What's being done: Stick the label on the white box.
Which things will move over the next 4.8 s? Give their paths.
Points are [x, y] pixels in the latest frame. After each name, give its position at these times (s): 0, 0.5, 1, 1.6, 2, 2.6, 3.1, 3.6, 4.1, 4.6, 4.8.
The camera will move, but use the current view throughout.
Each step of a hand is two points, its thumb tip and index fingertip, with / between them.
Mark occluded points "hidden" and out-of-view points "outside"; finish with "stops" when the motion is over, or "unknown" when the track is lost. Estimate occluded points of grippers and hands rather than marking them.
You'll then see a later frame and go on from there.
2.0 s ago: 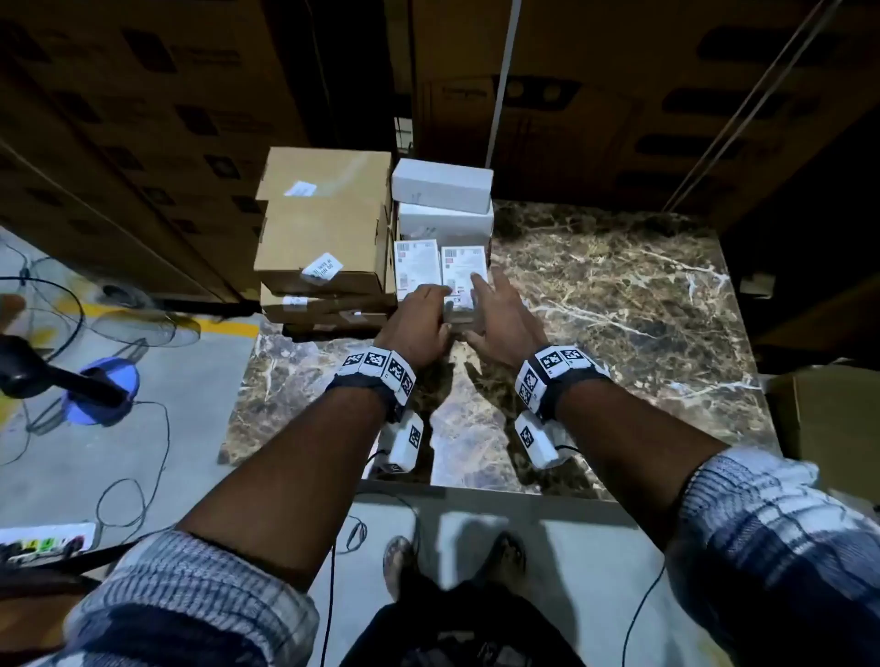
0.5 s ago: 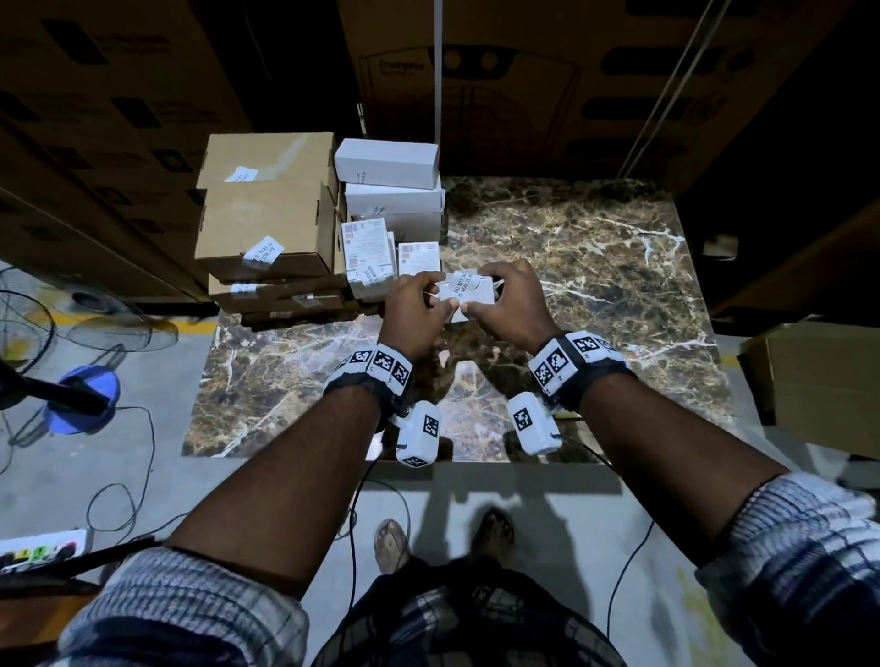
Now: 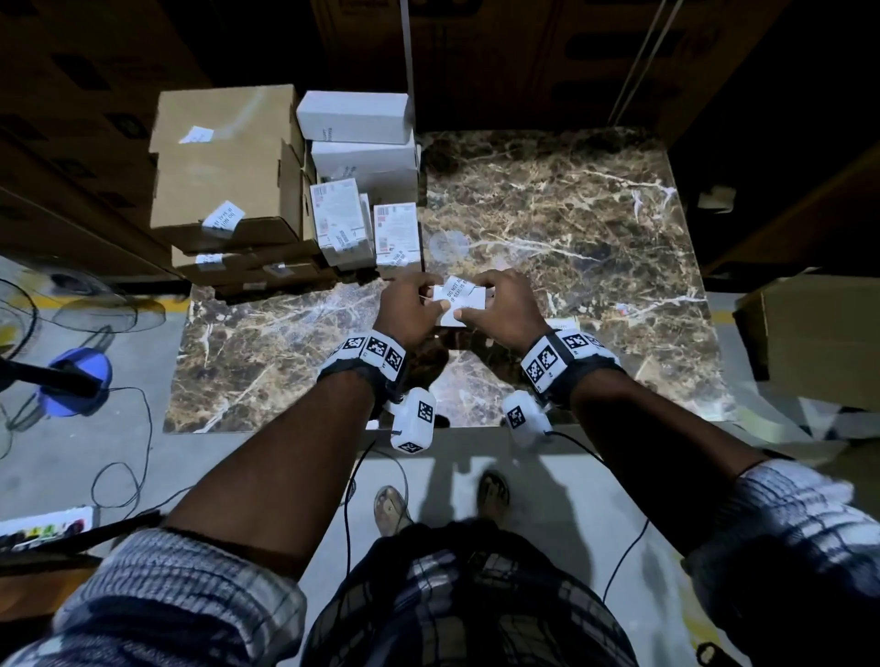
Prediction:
small white box: [461, 307] [454, 307] [456, 313] [455, 319] [465, 346] [465, 323] [463, 323] [468, 322] [470, 326] [473, 313] [474, 314]
white seal label: [459, 293] [455, 291] [451, 295] [451, 298] [452, 327] [452, 348] [451, 342] [459, 315] [466, 294] [465, 279] [471, 276]
left hand: [445, 301]/[437, 280] [442, 301]/[434, 279] [441, 308]/[436, 285] [439, 314]/[437, 289] [429, 330]/[443, 311] [432, 340]/[441, 348] [443, 348]/[437, 345] [445, 312]/[440, 318] [452, 290]/[450, 303] [455, 293]/[451, 281] [462, 290]/[448, 257]
right hand: [456, 314]/[476, 286] [461, 315]/[449, 283] [459, 321]/[456, 284] [453, 313]/[452, 284] [471, 316]/[463, 314] [464, 347]/[468, 344] [461, 335]/[464, 336] [459, 351]/[463, 306] [469, 321]/[462, 298] [473, 311]/[477, 287] [474, 309]/[479, 290]

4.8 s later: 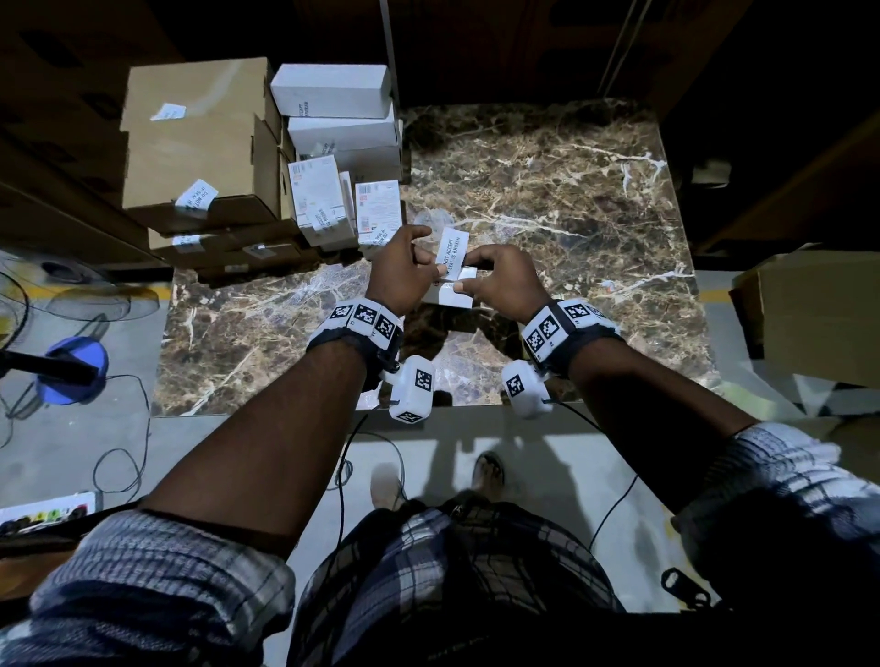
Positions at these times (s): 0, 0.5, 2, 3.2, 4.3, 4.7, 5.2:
white seal label: [451, 253] [451, 258] [450, 257] [447, 259] [451, 257] [448, 265] [447, 279]
left hand: [442, 268]/[427, 234] [446, 272]/[432, 232] [450, 273]/[423, 228] [435, 274]/[411, 236] [440, 275]/[443, 242] [438, 278]/[443, 246] [440, 284]/[433, 259]
right hand: [455, 287]/[461, 268] [461, 280]/[466, 264] [459, 279]/[465, 264] [461, 259]/[461, 259] [457, 259]/[461, 266] [456, 267]/[455, 252] [456, 274]/[455, 269]

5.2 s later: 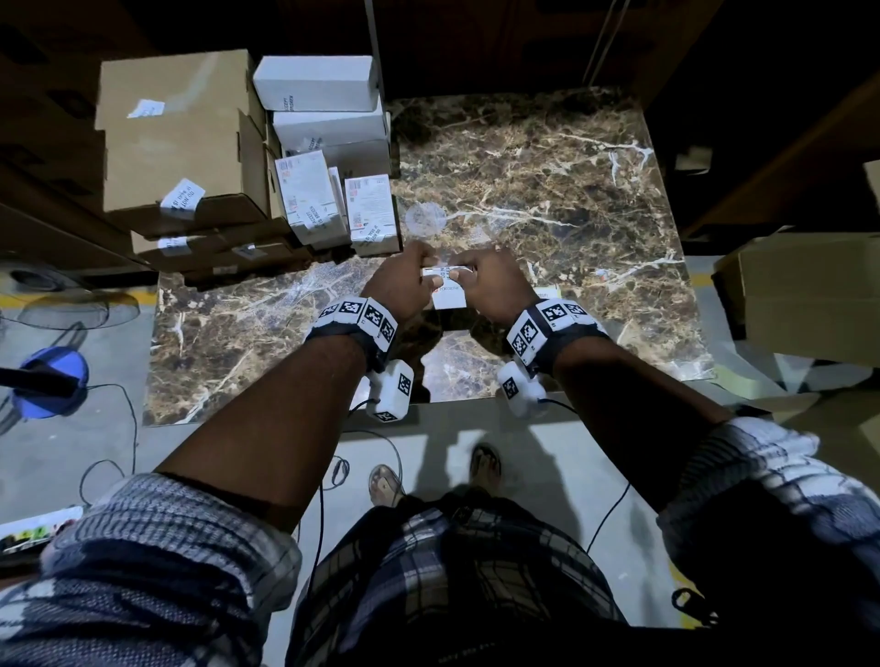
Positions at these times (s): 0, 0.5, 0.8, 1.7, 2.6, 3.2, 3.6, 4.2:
small white box: [448, 292] [446, 272] [439, 282] [438, 282] [439, 282] [440, 283] [478, 244] [532, 181]
white seal label: [444, 274] [452, 292] [449, 303] [440, 302] [444, 303] [443, 301] [480, 263] [535, 191]
left hand: [438, 278]/[429, 253] [437, 307]/[437, 275] [433, 312]/[424, 293] [419, 285]/[418, 283] [434, 306]/[416, 285] [426, 303]/[419, 285] [458, 268]/[447, 247] [518, 203]/[508, 179]
right hand: [454, 268]/[451, 263] [463, 311]/[461, 282] [457, 322]/[454, 294] [440, 286]/[462, 290] [446, 322]/[465, 296] [458, 318]/[472, 289] [486, 283]/[498, 259] [550, 204]/[552, 189]

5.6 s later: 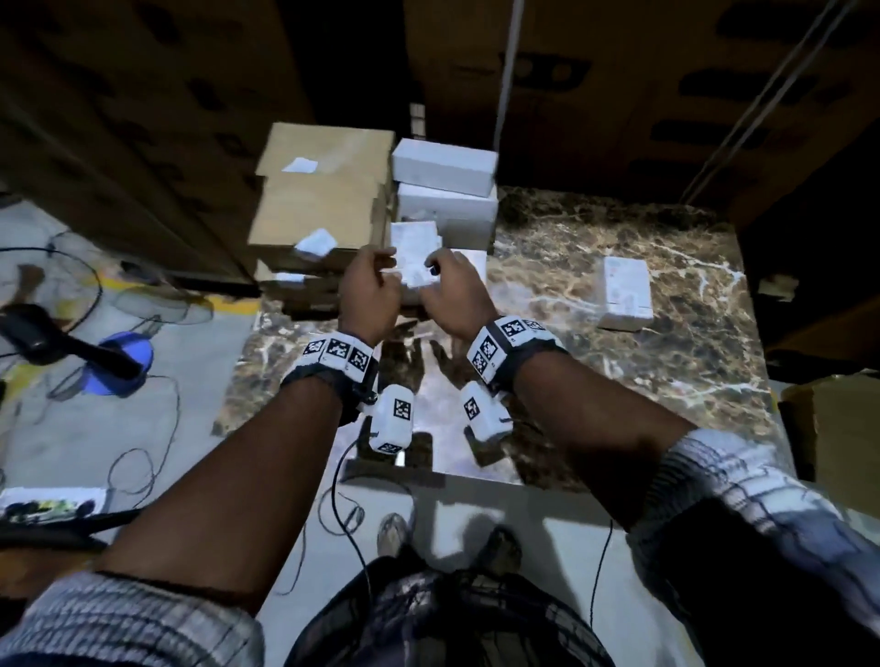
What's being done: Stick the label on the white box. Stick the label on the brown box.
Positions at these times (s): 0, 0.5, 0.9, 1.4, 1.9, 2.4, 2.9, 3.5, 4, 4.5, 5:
brown cardboard box: [318, 221] [333, 220] [330, 224] [463, 237] [544, 360] [546, 370] [541, 366] [524, 359] stops
white seal label: [316, 243] [316, 243] [312, 244] [466, 257] [559, 360] [549, 368] [548, 361] [535, 393] [531, 400] stops
left hand: [392, 275]/[393, 254] [275, 266]/[270, 233] [267, 260]/[263, 234] [407, 253]/[405, 234] [517, 351]/[509, 342] [521, 362]/[524, 352] [520, 356]/[526, 346] [490, 396]/[498, 383] [490, 396]/[505, 388] [494, 387]/[507, 382] [522, 375]/[496, 389]
right hand: [417, 290]/[426, 273] [351, 277]/[359, 226] [356, 276]/[357, 227] [493, 287]/[517, 239] [583, 388]/[600, 350] [574, 392]/[591, 358] [563, 374]/[593, 348] [559, 408]/[575, 385] [554, 416]/[551, 388] [543, 406]/[540, 393] [544, 397]/[543, 391]

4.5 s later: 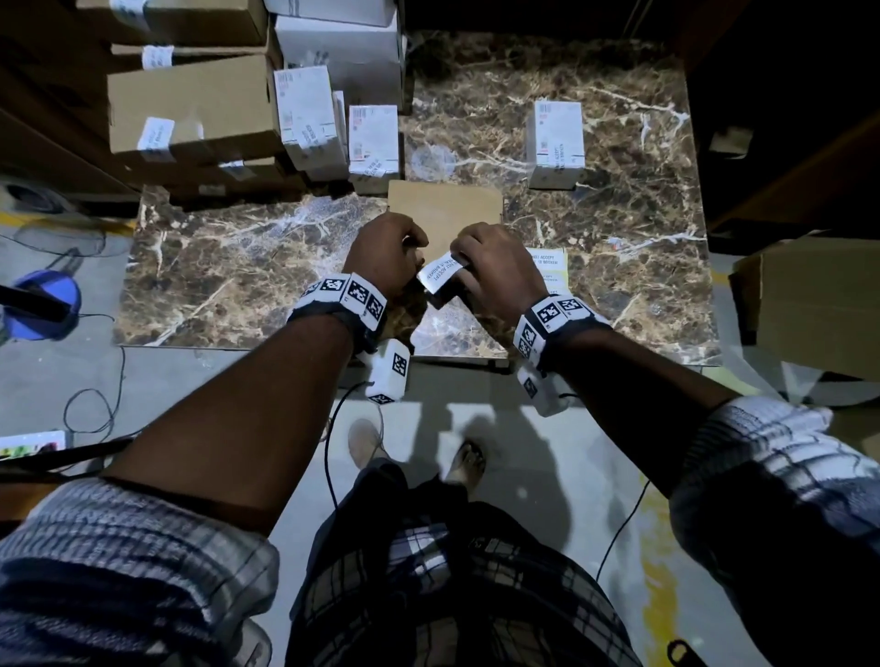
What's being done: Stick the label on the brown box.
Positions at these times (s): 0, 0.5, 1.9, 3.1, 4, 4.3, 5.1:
left hand: [410, 256]/[423, 248] [433, 233]/[411, 257] [423, 265]/[417, 265] [416, 268]/[420, 276] [408, 265]/[413, 276] [412, 259]/[411, 267] [421, 258]/[407, 243]

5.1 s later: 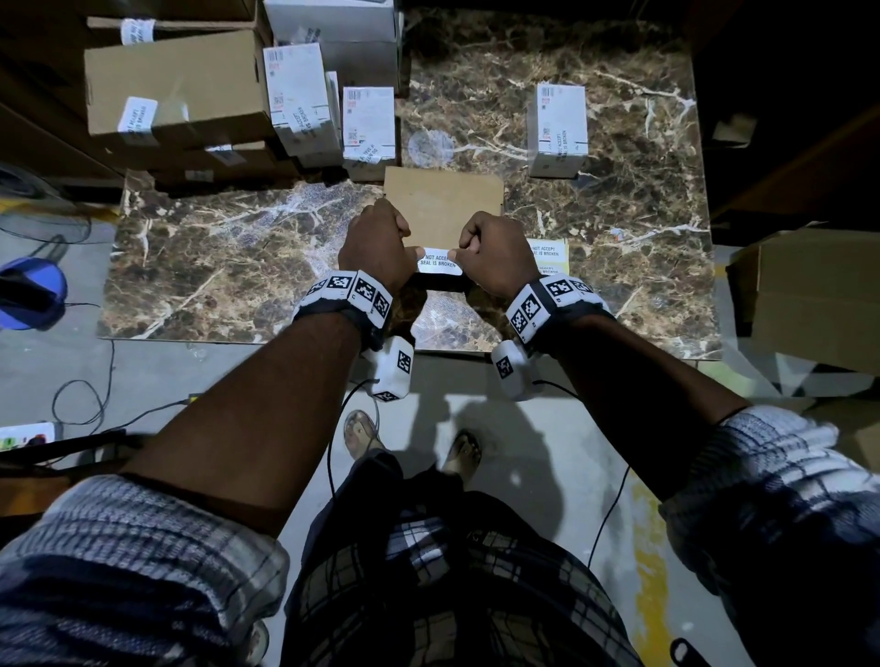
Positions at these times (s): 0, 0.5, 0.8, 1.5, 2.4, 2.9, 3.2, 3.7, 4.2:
white seal label: [439, 261] [436, 261] [429, 262] [439, 262] [426, 257] [435, 256] [438, 253] [439, 212] [436, 197]
left hand: [418, 250]/[404, 234] [405, 251]/[399, 232] [406, 246]/[399, 231] [408, 246]/[398, 230] [418, 258]/[416, 240] [415, 258]/[414, 241] [400, 264]/[406, 238] [402, 209]/[394, 195] [424, 182]/[399, 189]
right hand: [449, 253]/[466, 248] [448, 251]/[477, 241] [429, 247]/[472, 239] [459, 247]/[483, 242] [442, 264]/[451, 258] [442, 264]/[456, 255] [465, 265]/[472, 245] [466, 216]/[471, 198] [441, 194]/[442, 176]

